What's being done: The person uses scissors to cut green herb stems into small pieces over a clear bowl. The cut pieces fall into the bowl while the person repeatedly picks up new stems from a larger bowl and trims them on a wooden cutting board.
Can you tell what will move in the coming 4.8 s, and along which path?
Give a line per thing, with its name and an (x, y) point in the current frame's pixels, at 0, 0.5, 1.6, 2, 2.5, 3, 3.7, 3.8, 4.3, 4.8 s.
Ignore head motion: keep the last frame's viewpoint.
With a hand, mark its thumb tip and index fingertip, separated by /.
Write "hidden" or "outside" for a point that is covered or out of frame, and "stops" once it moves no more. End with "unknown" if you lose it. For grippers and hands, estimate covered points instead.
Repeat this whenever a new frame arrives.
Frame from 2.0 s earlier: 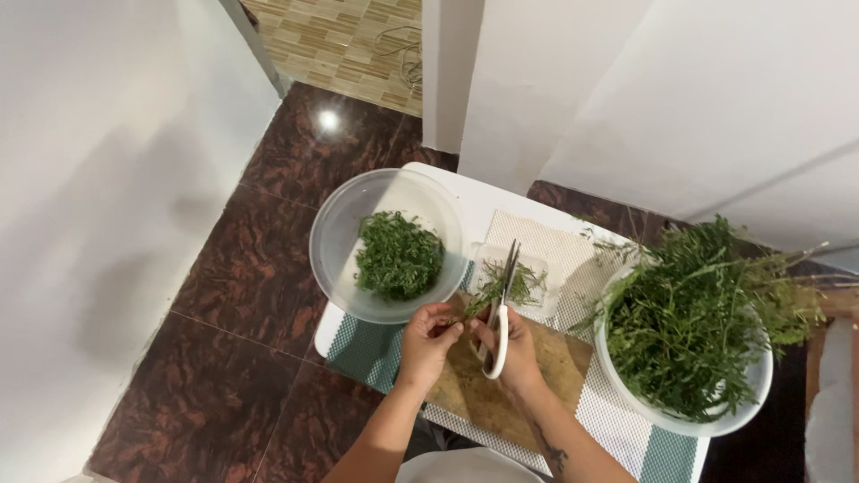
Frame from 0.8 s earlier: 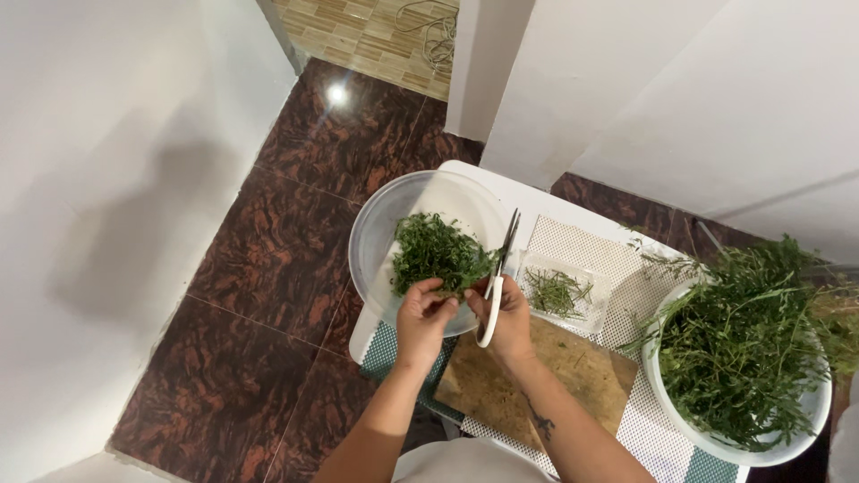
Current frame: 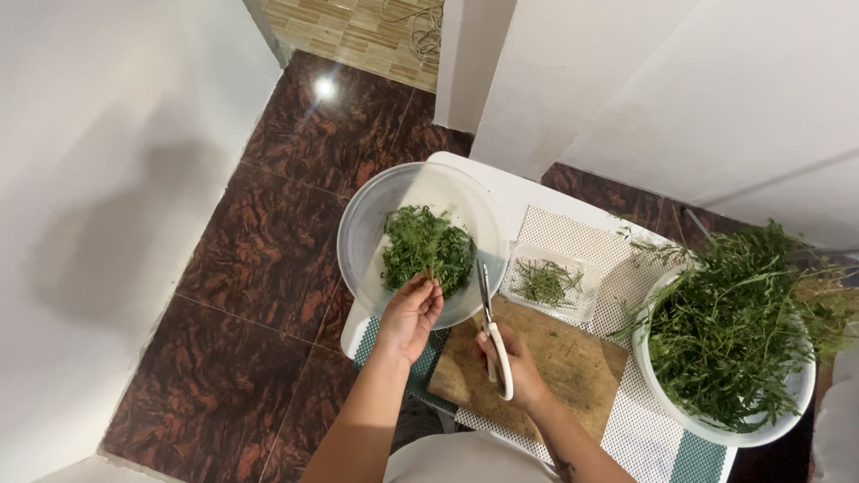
white-handled scissors: (493, 327) (490, 337) (486, 337) (483, 327) (471, 321) (466, 320) (482, 337) (484, 338) (459, 323) (461, 319)
green herb sprig: (429, 250) (431, 256) (436, 271) (435, 269) (425, 268) (413, 271) (435, 269) (441, 270) (432, 260) (435, 261)
left hand: (429, 284)/(432, 278) (434, 291)/(432, 287) (419, 296)/(417, 293) (416, 296)/(415, 292) (403, 292)/(401, 287) (386, 287)/(384, 281) (414, 276)/(410, 271) (420, 276)/(416, 270) (424, 274)/(421, 270) (427, 275)/(424, 270)
right hand: (481, 334)/(480, 344) (476, 347)/(483, 355) (487, 339)/(485, 361) (482, 331)/(482, 339) (471, 325)/(472, 334) (460, 326)/(463, 338) (478, 342)/(477, 360) (478, 342)/(479, 362) (448, 331)/(455, 345) (451, 326)/(453, 337)

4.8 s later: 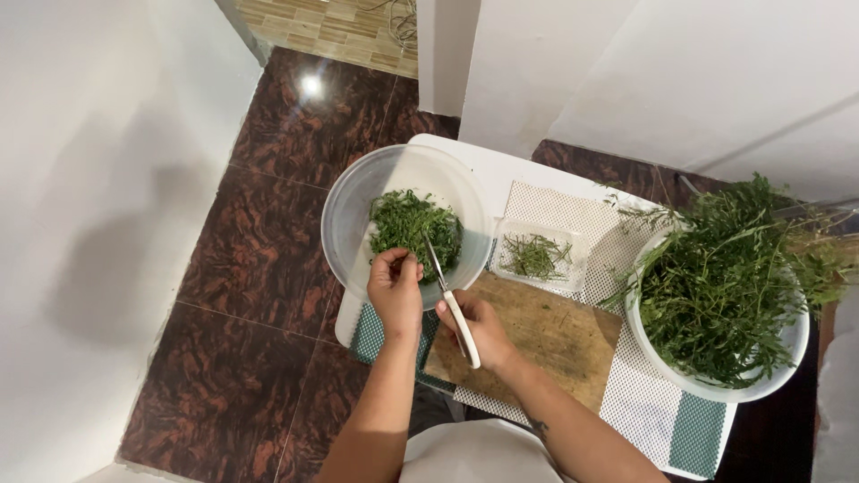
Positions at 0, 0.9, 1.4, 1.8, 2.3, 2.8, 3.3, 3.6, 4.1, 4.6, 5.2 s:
white-handled scissors: (448, 297) (448, 294) (448, 296) (455, 296) (500, 291) (493, 297) (490, 301) (492, 291) (469, 295) (451, 289) (478, 279)
left hand: (411, 256)/(407, 252) (410, 259)/(407, 257) (411, 259)/(408, 257) (410, 258)/(407, 255) (403, 254)/(402, 240) (412, 261)/(410, 247) (412, 261)/(407, 243) (403, 258)/(397, 240) (385, 256)/(382, 253) (398, 255)/(398, 251) (423, 258)/(417, 249)
right hand: (439, 304)/(442, 315) (442, 300)/(440, 315) (438, 301)/(443, 322) (449, 302)/(447, 317) (496, 301)/(489, 297) (486, 308)/(492, 320) (480, 316)/(498, 332) (479, 302)/(493, 317) (455, 300)/(465, 312) (437, 298)/(454, 308) (458, 285)/(463, 291)

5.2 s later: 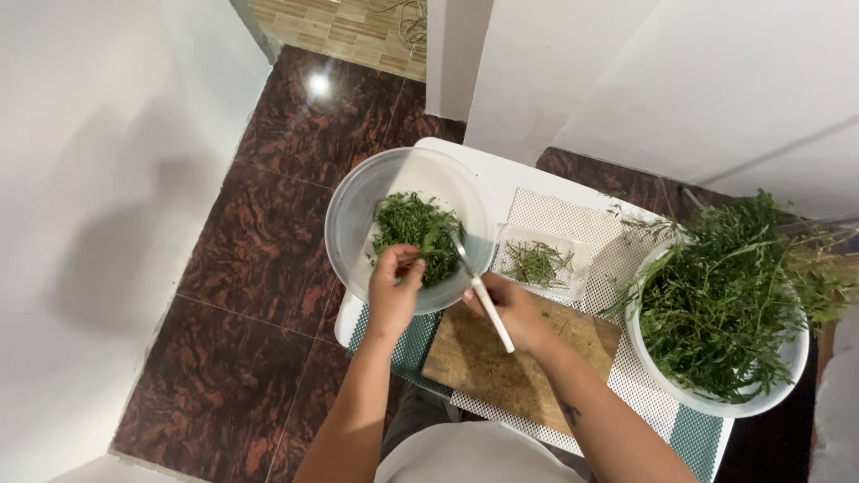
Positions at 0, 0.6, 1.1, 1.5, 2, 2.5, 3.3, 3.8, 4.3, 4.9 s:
white-handled scissors: (479, 286) (555, 279) (553, 288) (508, 311) (454, 293) (473, 286) (554, 313) (580, 309) (586, 324) (493, 317)
green herb sprig: (432, 250) (526, 275) (520, 289) (440, 255) (415, 244) (423, 240) (538, 268) (549, 267) (541, 261) (449, 241)
left hand: (425, 262)/(420, 252) (512, 285)/(501, 250) (507, 286)/(507, 283) (434, 253)/(429, 251) (409, 247)/(405, 246) (417, 237)/(412, 235) (532, 263)/(527, 232) (543, 261)/(538, 242) (515, 255)/(519, 252) (419, 249)/(418, 242)
right hand: (458, 291)/(463, 297) (531, 293)/(543, 287) (525, 298)/(538, 293) (497, 321)/(500, 335) (446, 299)/(451, 317) (464, 288)/(464, 306) (551, 313)/(542, 340) (576, 303)/(568, 323) (575, 330)/(568, 336) (486, 323)/(490, 341)

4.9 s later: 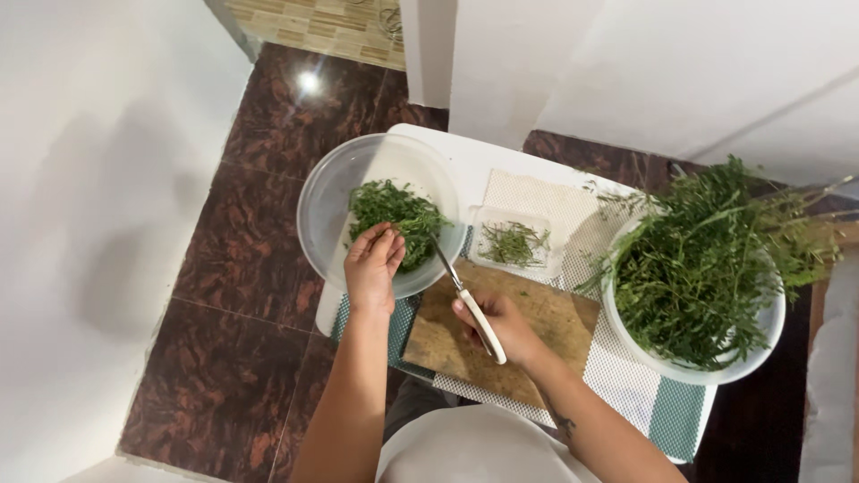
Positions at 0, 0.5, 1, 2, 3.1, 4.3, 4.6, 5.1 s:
white-handled scissors: (464, 295) (442, 283) (442, 293) (439, 269) (441, 280) (477, 293) (455, 272) (459, 286)
green herb sprig: (419, 223) (393, 222) (380, 213) (391, 219) (385, 236) (413, 243) (423, 248) (405, 227)
left hand: (388, 232)/(388, 226) (369, 234)/(367, 227) (356, 225)/(354, 219) (366, 232)/(366, 228) (364, 239)/(364, 232) (395, 240)/(402, 239) (419, 263)/(424, 257) (406, 249)/(409, 244)
right hand: (457, 301)/(463, 319) (435, 291)/(441, 307) (436, 304)/(451, 293) (431, 275)/(436, 299) (435, 282)/(436, 293) (474, 303)/(473, 312) (448, 283)/(448, 290) (452, 295)/(459, 303)

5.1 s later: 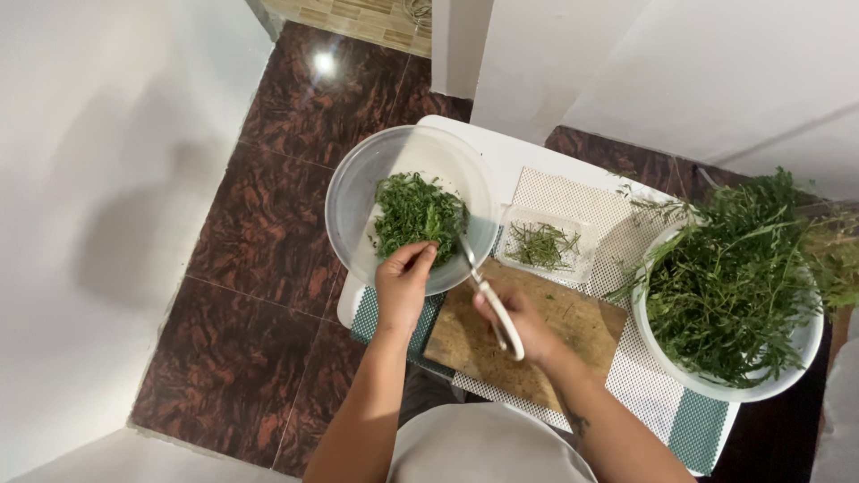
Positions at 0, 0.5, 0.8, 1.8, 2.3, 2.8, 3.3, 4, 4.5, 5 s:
white-handled scissors: (485, 288) (468, 296) (466, 290) (460, 280) (470, 282) (468, 284) (460, 289) (455, 286) (452, 281) (466, 287)
green herb sprig: (432, 227) (429, 228) (427, 226) (421, 225) (417, 225) (422, 228) (412, 233) (413, 229) (412, 221) (417, 220)
left hand: (433, 249)/(436, 244) (429, 247)/(432, 242) (426, 245)/(429, 241) (423, 244)/(425, 241) (416, 244)/(426, 246) (417, 247)/(430, 258) (394, 243)/(389, 261) (407, 243)/(411, 260) (406, 236)/(411, 249) (408, 238)/(417, 243)
right hand: (478, 298)/(483, 306) (460, 305)/(466, 321) (458, 301)/(467, 317) (450, 292)/(464, 286) (457, 286)/(465, 288) (462, 290)/(458, 300) (463, 289)/(461, 321) (452, 290)/(458, 317) (444, 286)/(452, 308) (459, 295)/(466, 318)

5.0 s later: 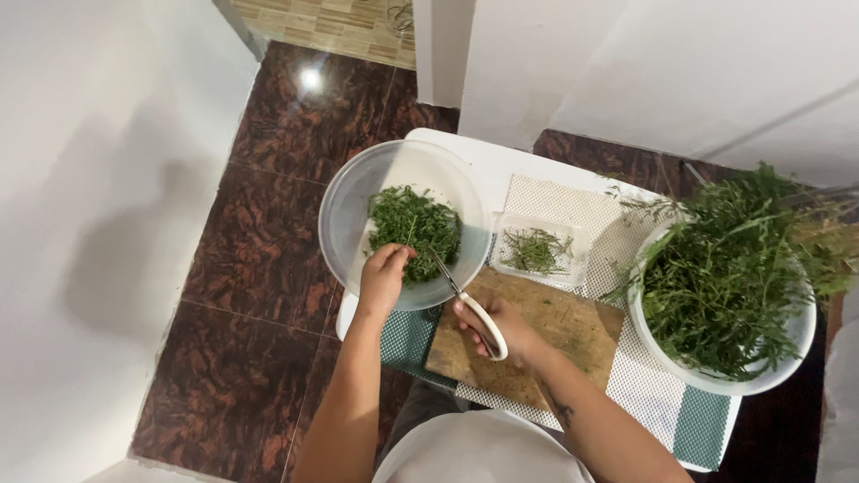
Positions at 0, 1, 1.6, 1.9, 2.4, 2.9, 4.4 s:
white-handled scissors: (463, 297) (561, 316) (563, 306) (579, 308) (638, 367) (602, 388) (533, 355)
green herb sprig: (411, 232) (534, 250) (544, 245) (547, 244) hidden hidden hidden
left hand: (403, 251)/(413, 255) (528, 269)/(524, 274) (531, 257)/(531, 243) (528, 250)/(533, 242) (567, 316)/(557, 313) (560, 319)/(552, 313) (437, 250)/(432, 233)
right hand: (456, 304)/(465, 327) (553, 317)/(551, 336) (552, 303)/(552, 334) (573, 309)/(565, 331) (626, 370)/(618, 379) (589, 392)/(589, 404) (522, 362)/(529, 370)

